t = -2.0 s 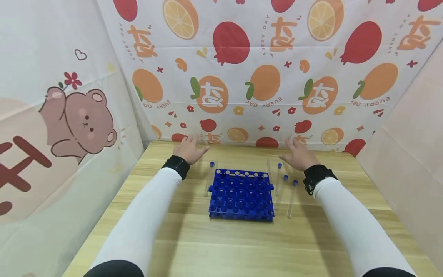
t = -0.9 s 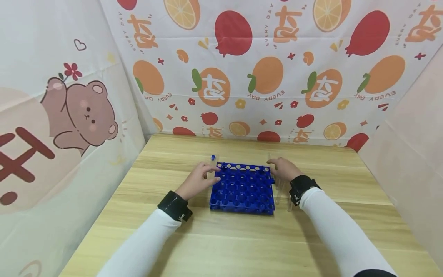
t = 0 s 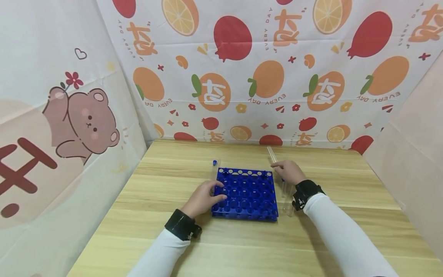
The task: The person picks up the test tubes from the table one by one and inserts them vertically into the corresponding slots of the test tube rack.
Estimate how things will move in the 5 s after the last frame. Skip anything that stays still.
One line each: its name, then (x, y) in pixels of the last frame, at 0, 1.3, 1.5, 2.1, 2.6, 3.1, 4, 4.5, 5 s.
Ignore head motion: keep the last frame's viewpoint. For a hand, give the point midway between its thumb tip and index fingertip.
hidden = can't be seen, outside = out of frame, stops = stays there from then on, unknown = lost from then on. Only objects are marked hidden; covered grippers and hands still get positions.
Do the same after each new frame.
clear test tube with blue cap: (276, 162) (291, 144) (286, 147) (278, 152) (273, 160) (271, 164) stops
right hand: (262, 167) (272, 144) (272, 145) (267, 141) (260, 150) (259, 156) (258, 161) stops

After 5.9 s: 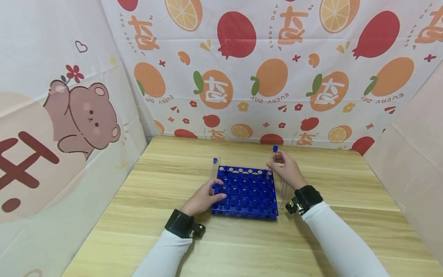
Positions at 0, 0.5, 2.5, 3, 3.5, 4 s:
clear test tube with blue cap: hidden hidden (302, 200) (308, 202) (307, 195) (302, 188)
right hand: (258, 159) (262, 156) (289, 181) (291, 181) (293, 175) (290, 165)

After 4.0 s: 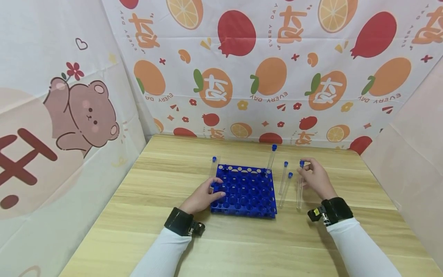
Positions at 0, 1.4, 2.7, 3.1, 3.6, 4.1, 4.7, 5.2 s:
clear test tube with blue cap: (300, 186) (286, 155) (264, 159) (263, 159) (263, 160) stops
right hand: (289, 163) (279, 142) (254, 149) (254, 149) (252, 149) stops

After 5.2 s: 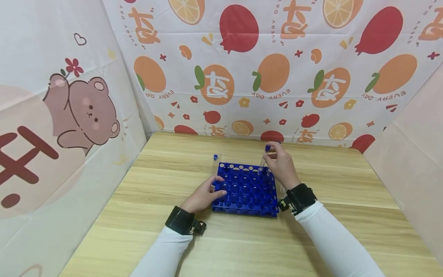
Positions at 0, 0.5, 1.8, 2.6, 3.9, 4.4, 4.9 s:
right hand: (254, 150) (255, 150) (264, 168) (260, 173) (260, 180) (262, 174) (262, 163)

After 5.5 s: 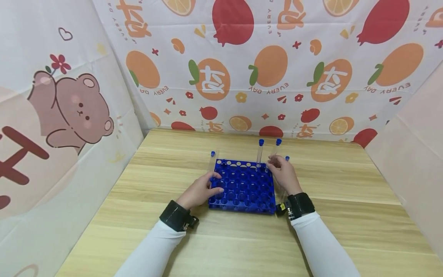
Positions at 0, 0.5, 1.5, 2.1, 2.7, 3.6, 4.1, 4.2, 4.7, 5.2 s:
clear test tube with blue cap: (210, 168) (210, 168) (210, 168) (210, 168) (210, 168) (207, 169) (199, 157) (200, 153) (209, 142) (214, 145)
left hand: (210, 184) (210, 184) (210, 184) (202, 172) (196, 160) (195, 162) (191, 151) (191, 148) (197, 136) (204, 141)
right hand: (257, 161) (261, 165) (258, 176) stops

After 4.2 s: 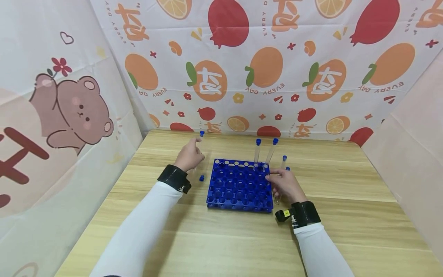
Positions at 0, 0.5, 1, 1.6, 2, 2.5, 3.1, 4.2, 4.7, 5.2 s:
clear test tube with blue cap: (198, 153) (206, 142) (211, 144) (216, 151) (217, 153) stops
left hand: (189, 148) (195, 136) (202, 141) (207, 148) (208, 150) (208, 153) (208, 152) (209, 156) (209, 155) (202, 157)

